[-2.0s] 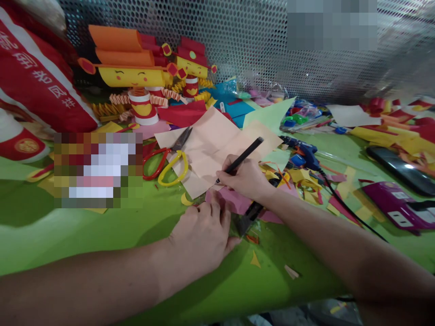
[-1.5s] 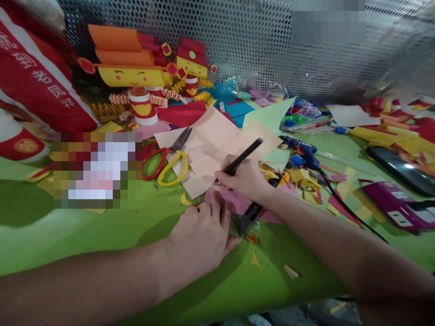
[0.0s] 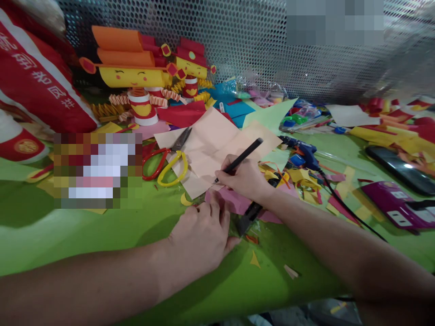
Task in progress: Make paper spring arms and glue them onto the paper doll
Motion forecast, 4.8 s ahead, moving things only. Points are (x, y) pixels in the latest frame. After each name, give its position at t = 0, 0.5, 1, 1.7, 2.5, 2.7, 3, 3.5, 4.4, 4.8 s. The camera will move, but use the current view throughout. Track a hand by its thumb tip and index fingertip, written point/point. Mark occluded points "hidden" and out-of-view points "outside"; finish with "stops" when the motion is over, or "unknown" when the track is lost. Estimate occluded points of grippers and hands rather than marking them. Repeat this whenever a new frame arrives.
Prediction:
black pen: (240, 159) (240, 159) (241, 159) (242, 158) (243, 156) (244, 156) (244, 155) (245, 154) (242, 173) (238, 191)
left hand: (235, 235)/(224, 205) (235, 235)/(223, 206) (235, 235)/(223, 205) (234, 235)/(224, 205) (235, 235)/(224, 205) (236, 234)/(224, 204) (235, 235)/(223, 205) (235, 235)/(224, 206) (228, 234)/(216, 201) (260, 278)/(245, 219)
right hand: (218, 174)/(224, 175) (219, 174)/(225, 175) (220, 174)/(226, 175) (222, 174)/(227, 175) (224, 171)/(228, 173) (224, 171)/(229, 173) (226, 171)/(229, 172) (226, 170)/(230, 171) (228, 168)/(220, 168) (238, 188)/(226, 187)

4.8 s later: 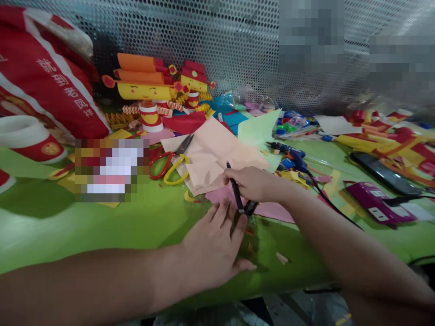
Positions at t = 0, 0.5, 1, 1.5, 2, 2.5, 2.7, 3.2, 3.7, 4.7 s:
black pen: (235, 188) (236, 173) (240, 160) (235, 164) stops
left hand: (255, 261)/(242, 213) (249, 252)/(236, 210) stops
right hand: (236, 186)/(225, 185) (223, 178)/(217, 178) (218, 172)/(223, 172) (216, 175)/(224, 177) stops

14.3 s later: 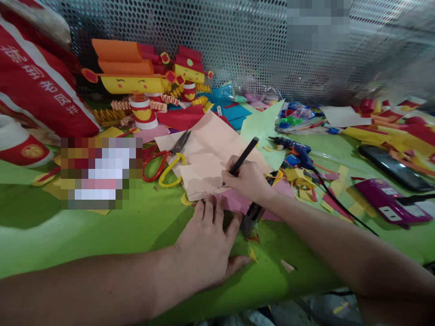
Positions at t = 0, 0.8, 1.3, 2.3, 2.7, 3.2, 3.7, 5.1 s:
black pen: (241, 160) (243, 160) (244, 160) (246, 159) (246, 158) (244, 159) (244, 159) (256, 130)
left hand: (249, 259)/(238, 213) (249, 261)/(238, 214) (249, 259)/(237, 214) (249, 260)/(237, 214) (249, 260)/(237, 213) (249, 259)/(237, 214) (249, 260)/(238, 213) (198, 169)/(186, 166)
right hand: (225, 174)/(231, 176) (228, 173)/(233, 175) (228, 173)/(234, 175) (231, 172)/(236, 175) (231, 173)/(236, 175) (231, 175)/(235, 175) (230, 176)/(236, 176) (249, 146)/(256, 149)

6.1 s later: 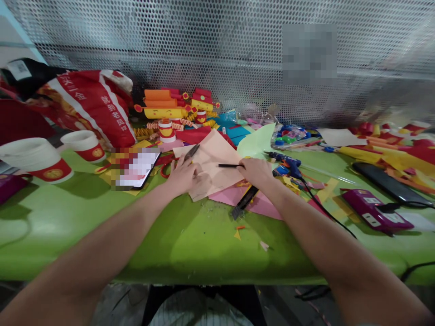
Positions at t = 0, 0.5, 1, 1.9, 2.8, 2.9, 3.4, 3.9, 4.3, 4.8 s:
black pen: (231, 166) (245, 148) (239, 151) hidden hidden hidden hidden hidden hidden hidden
long peach paper sheet: (220, 177) (217, 176) (206, 145) (253, 147) (260, 149) (258, 149) (246, 152) (276, 144) stops
red and yellow scissors: (184, 160) (184, 160) (184, 160) (185, 162) (188, 147) (193, 150) (199, 155) (199, 154) (205, 165) (209, 169)
left hand: (200, 177)/(196, 178) (195, 165)/(194, 169) (182, 146)/(181, 152) (181, 171)/(179, 164) (199, 159)/(193, 148) (205, 161)/(197, 151) (212, 168)/(202, 157) (196, 171)/(201, 159) (197, 175)/(203, 156) (200, 179)/(207, 160)
right hand: (239, 167)/(239, 167) (250, 154)/(250, 155) (230, 168)/(225, 164) (228, 159)/(231, 162) (235, 151)/(233, 161) (232, 153)/(231, 163) (217, 173)/(212, 173) (232, 155)/(232, 157) (238, 150)/(236, 153) (233, 155)/(231, 156)

